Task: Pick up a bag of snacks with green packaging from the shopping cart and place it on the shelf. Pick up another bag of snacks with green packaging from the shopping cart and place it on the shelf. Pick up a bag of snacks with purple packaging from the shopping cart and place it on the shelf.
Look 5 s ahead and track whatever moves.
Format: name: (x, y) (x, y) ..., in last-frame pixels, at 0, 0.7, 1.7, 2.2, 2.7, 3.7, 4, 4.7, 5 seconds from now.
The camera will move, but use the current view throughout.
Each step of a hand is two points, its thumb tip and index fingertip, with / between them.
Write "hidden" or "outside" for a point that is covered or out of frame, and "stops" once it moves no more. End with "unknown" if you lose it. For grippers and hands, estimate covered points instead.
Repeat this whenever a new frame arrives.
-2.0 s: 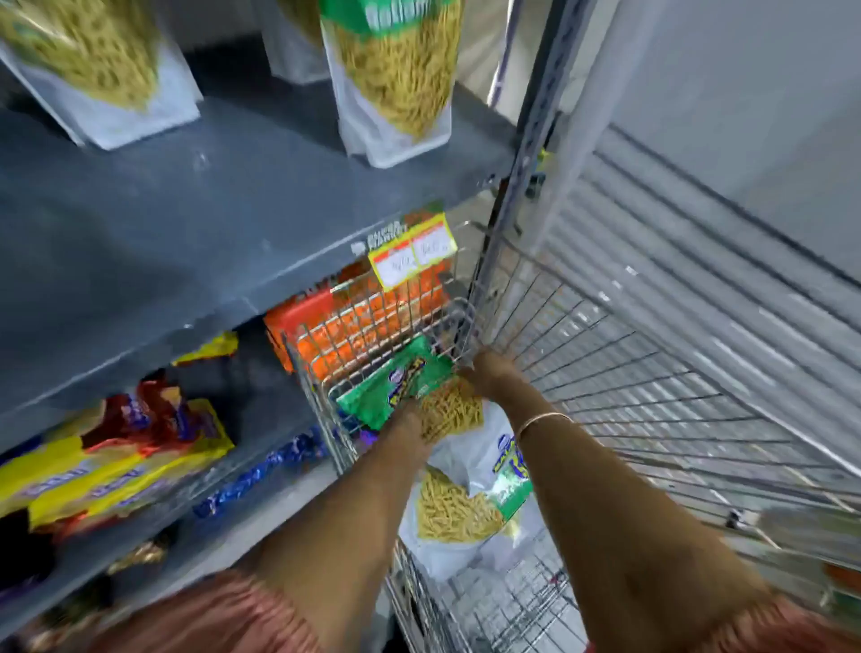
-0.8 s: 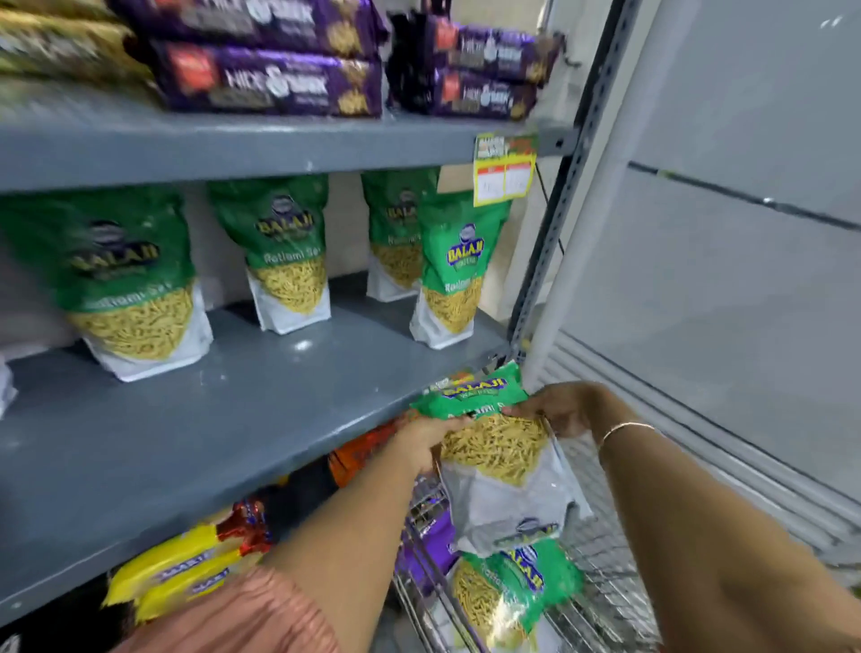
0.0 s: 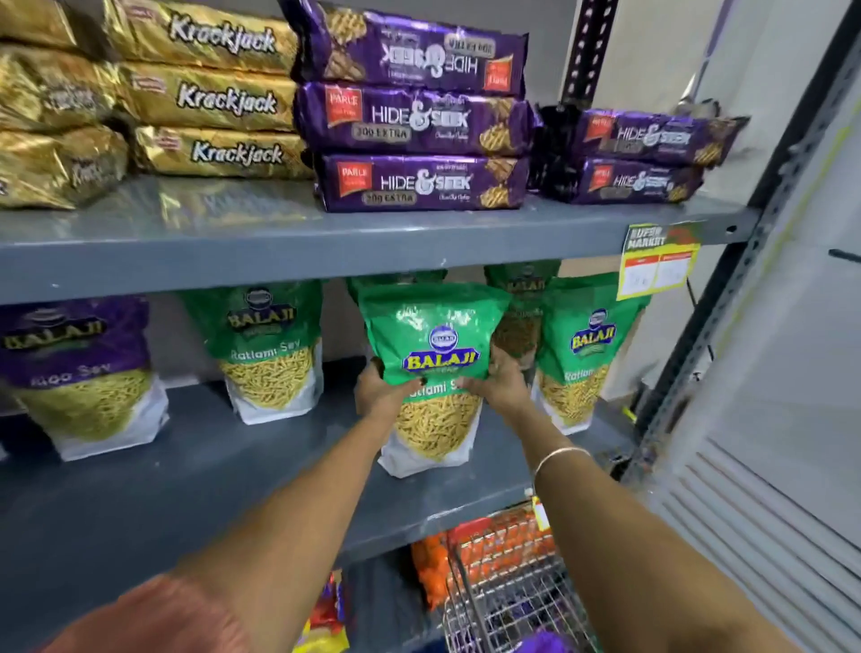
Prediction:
green Balaji Ratlami Sev bag: outside outside (662, 628) (291, 437) (223, 439) hidden hidden (244, 429) (244, 429)
purple Balaji Aloo Sev bag: (545, 644) (545, 644) (545, 644) (545, 644) (545, 644) outside outside (526, 515) (189, 491)
left hand: (426, 385)/(396, 369) outside (608, 623)/(582, 584) (295, 450)/(281, 431) (227, 470)/(167, 459) unknown
right hand: (455, 395)/(468, 368) outside (642, 619)/(657, 610) (308, 433)/(383, 381) (304, 471)/(323, 422) outside outside (522, 562)/(529, 520) (204, 541)/(246, 487)

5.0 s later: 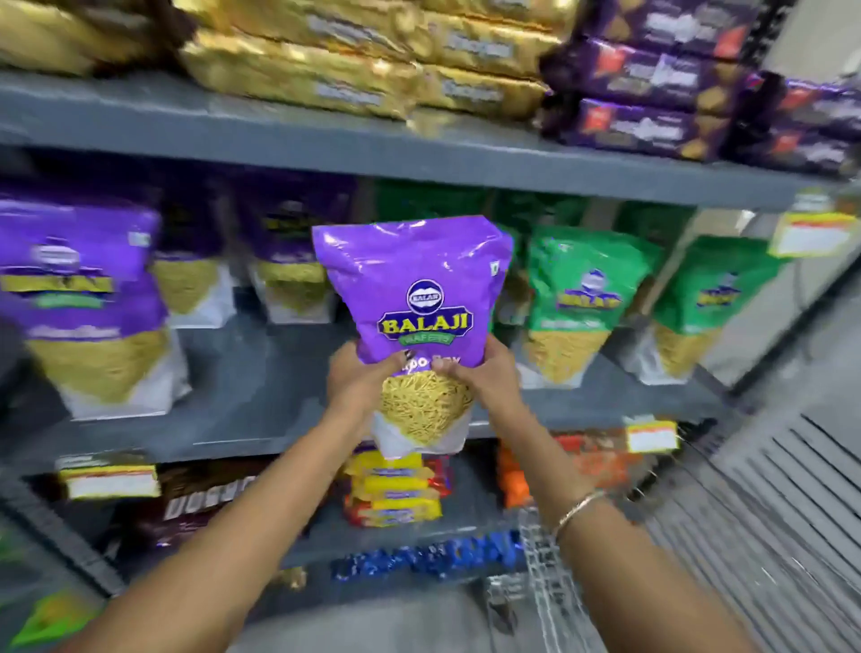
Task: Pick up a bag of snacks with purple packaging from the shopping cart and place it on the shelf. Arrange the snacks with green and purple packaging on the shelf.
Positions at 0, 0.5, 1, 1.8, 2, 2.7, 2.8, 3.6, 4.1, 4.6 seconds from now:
purple Balaji Aloo Sev bag: (421, 334) (272, 306) (272, 304) (286, 304) (278, 305) (258, 320) stops
left hand: (411, 355)/(394, 351) (274, 346)/(253, 316) (286, 380)/(249, 344) (271, 396)/(249, 355) (267, 395)/(244, 351) (416, 393)/(382, 366) (425, 388)/(390, 367) (430, 383)/(392, 349) (581, 366)/(512, 339) (571, 378)/(523, 346)
right hand: (429, 368)/(444, 345) (274, 335)/(319, 304) (238, 203)/(257, 196) (283, 381)/(317, 341) (273, 379)/(305, 341) (424, 389)/(456, 367) (433, 381)/(467, 349) (476, 217)/(488, 217) (598, 234)/(591, 226) (645, 273)/(687, 261)

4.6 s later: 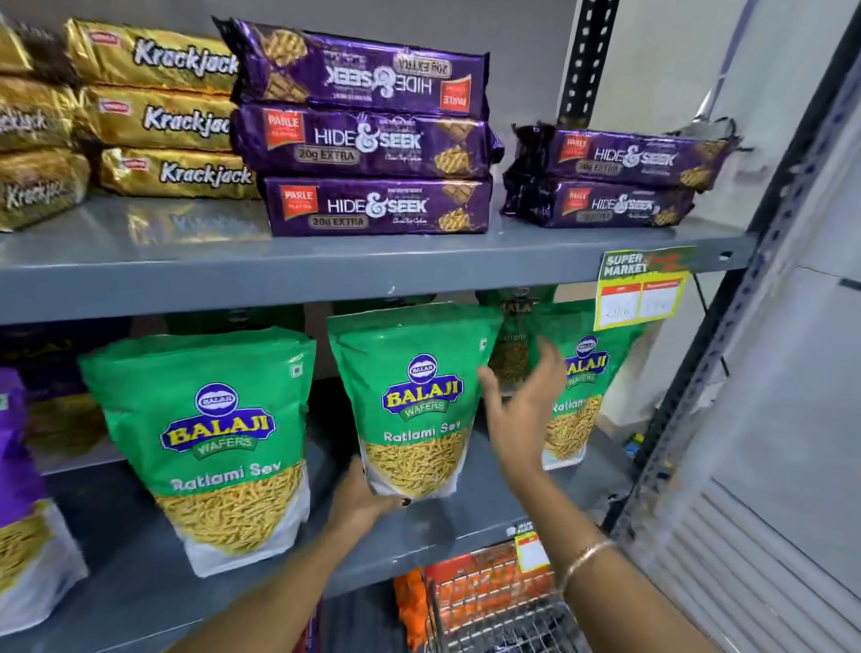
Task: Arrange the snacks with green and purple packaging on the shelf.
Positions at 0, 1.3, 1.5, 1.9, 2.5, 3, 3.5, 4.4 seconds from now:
green Balaji Ratlami Sev bag: (417, 401) (450, 404) stops
green Balaji Ratlami Sev bag: (218, 451) (218, 451) (218, 451) (241, 448) (240, 447) (231, 447) stops
left hand: (426, 505)/(381, 457) (366, 544)/(331, 507) (253, 558)/(197, 531) (240, 551)/(212, 516) (237, 547)/(210, 510) (232, 554)/(178, 508) (433, 502)/(396, 464) (263, 575)/(246, 545)
right hand: (480, 365)/(533, 340) (413, 505)/(445, 507) (306, 534)/(333, 487) (275, 545)/(306, 494) (273, 536)/(305, 486) (281, 527)/(320, 480) (456, 490)/(481, 453) (301, 551)/(333, 537)

